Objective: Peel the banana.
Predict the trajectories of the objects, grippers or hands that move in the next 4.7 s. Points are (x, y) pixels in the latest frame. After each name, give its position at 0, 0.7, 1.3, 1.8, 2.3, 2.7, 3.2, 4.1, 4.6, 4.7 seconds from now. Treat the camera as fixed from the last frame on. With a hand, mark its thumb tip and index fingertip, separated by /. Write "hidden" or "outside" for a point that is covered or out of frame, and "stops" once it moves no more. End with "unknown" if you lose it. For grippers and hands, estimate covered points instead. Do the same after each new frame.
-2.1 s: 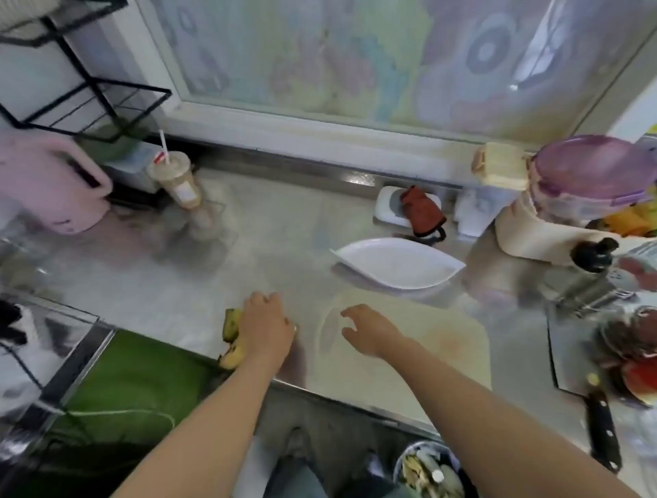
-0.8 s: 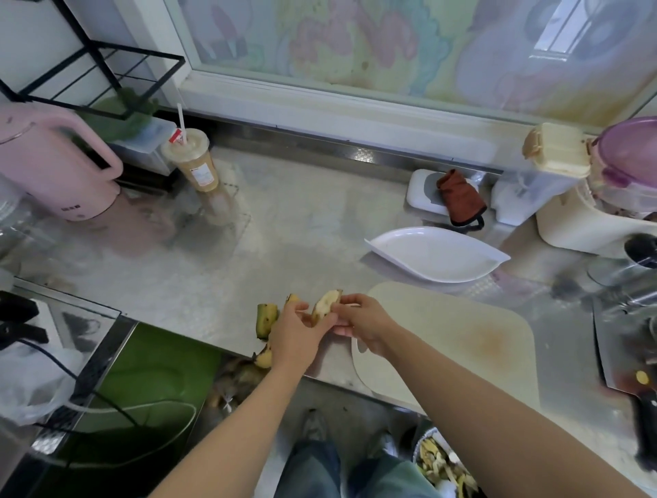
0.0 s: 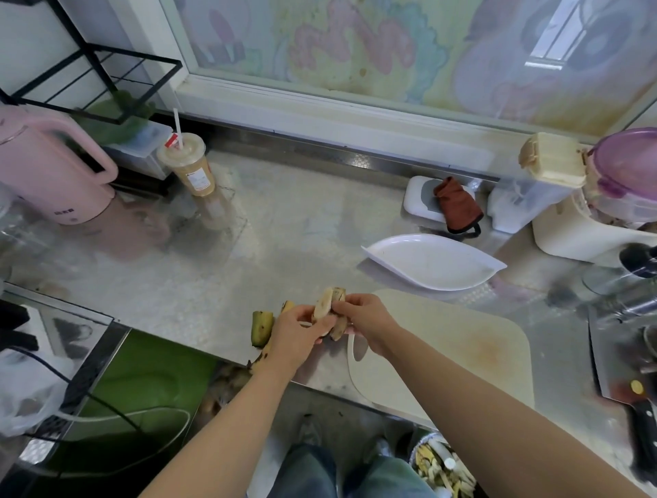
small slant-cut banana piece: (324, 305) (321, 305) (317, 308) (313, 309) (313, 310) (295, 304) (297, 304) (309, 297) (302, 292) (303, 292)
small brown-streaked banana peel: (339, 313) (343, 305) (349, 297) (353, 297) (355, 296) (349, 296) (336, 311) (340, 302) stops
left hand: (335, 313)/(330, 309) (328, 311)/(327, 303) (328, 307)/(326, 303) (322, 309)/(319, 302) (319, 305)/(319, 302) (303, 299)/(303, 299) (307, 301)/(302, 301) (317, 294)/(318, 294) (313, 290)/(304, 286) (313, 290)/(305, 288)
right hand: (335, 305)/(331, 311) (337, 314)/(335, 316) (331, 307)/(334, 308) (336, 308)/(336, 307) (337, 313)/(336, 309) (344, 308)/(342, 302) (348, 312)/(345, 311) (330, 303)/(328, 305) (346, 308)/(350, 290) (345, 305)/(352, 286)

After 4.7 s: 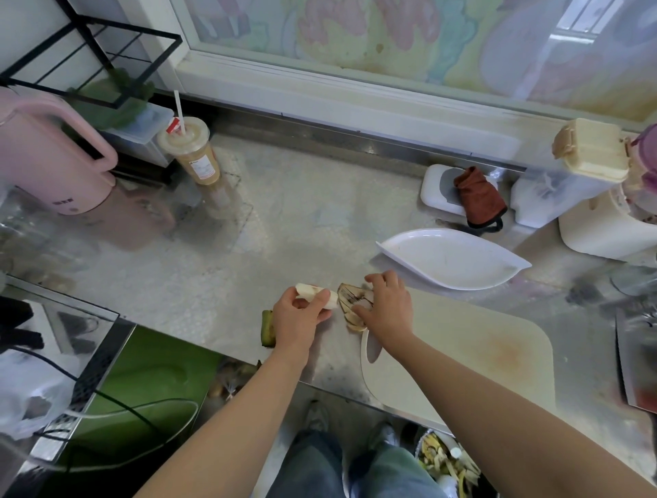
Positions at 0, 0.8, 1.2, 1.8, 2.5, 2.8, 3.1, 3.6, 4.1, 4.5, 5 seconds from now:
small slant-cut banana piece: (316, 295) (324, 290) (384, 309) (446, 344) (458, 337) stops
long banana piece: hidden hidden (290, 339) (290, 339) (296, 334) (313, 325) (333, 322) (342, 324) (340, 321) (345, 325) (339, 323)
left hand: (326, 290)/(318, 287) (333, 284)/(322, 284) (389, 312)/(365, 280) (361, 324)/(366, 319) (302, 343)/(287, 324) (309, 327)/(310, 318) (338, 320)/(340, 312) (350, 327)/(342, 310) (348, 325)/(340, 308) (351, 329)/(348, 315) (354, 325)/(352, 317)
right hand: (358, 304)/(366, 284) (371, 296)/(366, 296) (374, 304)/(375, 314) (438, 324)/(446, 306) (359, 321)/(351, 321) (332, 313)/(323, 324) (345, 309)/(344, 313) (353, 318)/(350, 322) (351, 313)/(348, 315) (357, 315)/(354, 322) (356, 320)/(352, 325)

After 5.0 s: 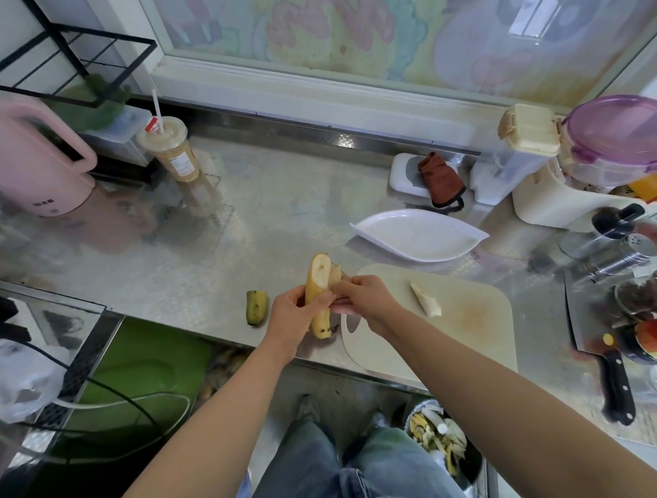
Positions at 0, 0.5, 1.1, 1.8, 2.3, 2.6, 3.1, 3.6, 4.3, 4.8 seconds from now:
long banana piece: (318, 294) (290, 277) (308, 268) (332, 278) (329, 277) (322, 272) (310, 263) (316, 270) (285, 264) (301, 276)
large yellow banana peel: (335, 277) (345, 274) (342, 299) (340, 313) (341, 292) (340, 288) (335, 289) (340, 285) (348, 271) (343, 280)
left hand: (331, 293)/(330, 287) (304, 274)/(301, 270) (311, 270)/(316, 260) (342, 283)/(346, 276) (344, 274)/(334, 279) (340, 271)/(335, 279) (328, 264)/(328, 258) (336, 265)/(324, 273) (295, 254)/(291, 250) (306, 267)/(309, 270)
right hand: (333, 289)/(330, 295) (359, 273)/(354, 277) (341, 237)/(349, 228) (342, 258)/(347, 278) (353, 269)/(346, 278) (350, 266)/(338, 266) (336, 256)/(330, 267) (329, 265)/(332, 276) (360, 259)/(354, 259) (348, 270)/(344, 268)

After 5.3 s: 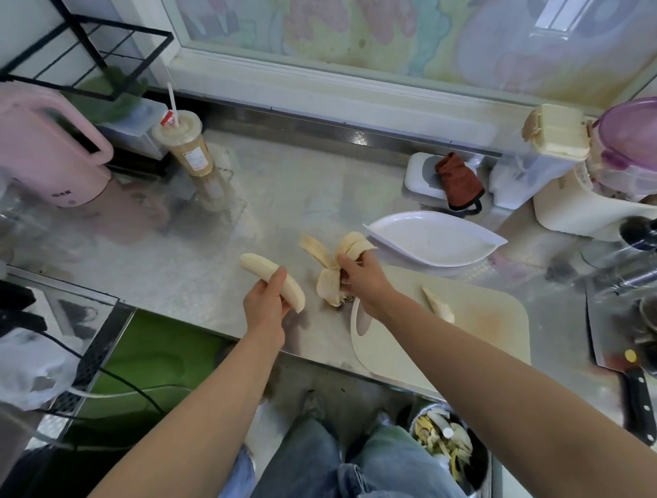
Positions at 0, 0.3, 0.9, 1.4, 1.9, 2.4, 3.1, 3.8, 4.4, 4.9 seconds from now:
long banana piece: (275, 279) (287, 283) (422, 304) (468, 322) (469, 314) stops
short stubby banana piece: (265, 306) (265, 306) (265, 306) (265, 306) (265, 306) (267, 296) (323, 276) (329, 276) (324, 273) (315, 263)
large yellow banana peel: (334, 265) (324, 291) (330, 300) stops
left hand: (285, 270)/(282, 274) (298, 277)/(292, 282) (439, 316)/(413, 285) (425, 326)/(417, 304) (322, 291)/(321, 286) (275, 299)/(260, 299) (330, 285)/(318, 269) (344, 285)/(325, 267) (334, 281)/(322, 267) (315, 263)/(320, 263)
right hand: (338, 256)/(338, 259) (338, 285)/(336, 290) (413, 297)/(413, 298) (465, 315)/(472, 310) (377, 316)/(376, 294) (372, 298)/(377, 301) (333, 275)/(332, 273) (343, 276)/(337, 270) (340, 272)/(337, 270) (360, 261)/(357, 263)

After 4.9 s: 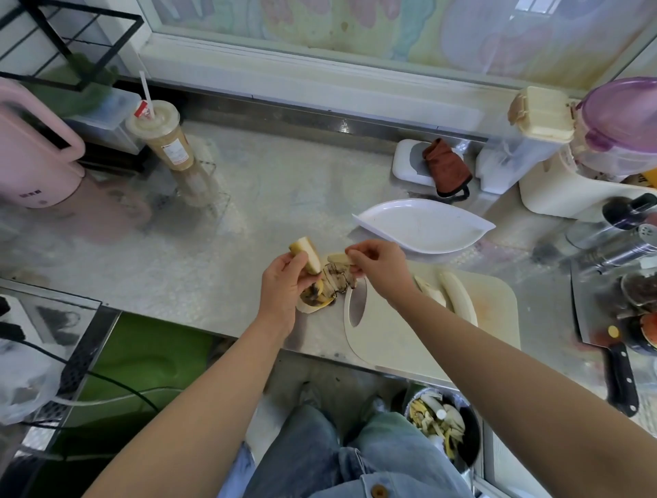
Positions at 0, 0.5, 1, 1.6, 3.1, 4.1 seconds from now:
short stubby banana piece: (306, 256) (324, 262) (323, 270) (323, 267) (327, 264) (282, 270)
short greenish banana peel: (339, 261) (340, 259) (342, 271) (344, 268) (349, 274) (331, 270)
left hand: (306, 256)/(311, 256) (323, 259)/(328, 256) (318, 265)/(329, 266) (330, 264)/(325, 259) (333, 262)/(333, 252) (286, 266)/(287, 266)
right hand: (352, 252)/(349, 254) (338, 251)/(334, 256) (338, 272)/(331, 273) (336, 264)/(335, 268) (339, 259)/(344, 274) (329, 262)/(335, 261)

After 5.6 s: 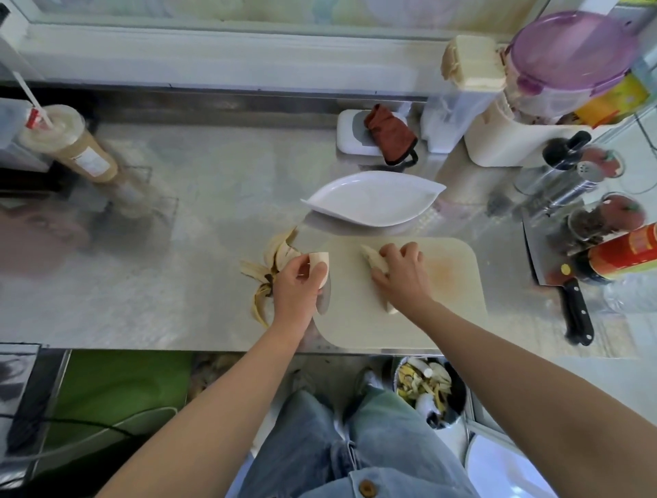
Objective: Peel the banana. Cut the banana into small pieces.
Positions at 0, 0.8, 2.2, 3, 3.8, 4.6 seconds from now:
small slant-cut banana piece: (373, 259) hidden (344, 266) stops
long banana piece: (388, 287) (371, 282) stops
short stubby banana piece: (319, 268) (350, 269) (441, 288) (429, 294) stops
cleaver with black handle: (553, 265) (553, 265) (505, 257) (472, 286) (457, 281) (454, 282)
left hand: (321, 261)/(321, 259) (349, 262)/(356, 262) (444, 283)/(443, 294) (418, 297)/(431, 287) (423, 282)/(416, 281) (427, 283)/(419, 282)
right hand: (377, 268)/(385, 255) (386, 261)/(393, 239) (513, 289)/(519, 292) (484, 318)/(492, 318) (470, 304)/(482, 309) (469, 308)/(477, 313)

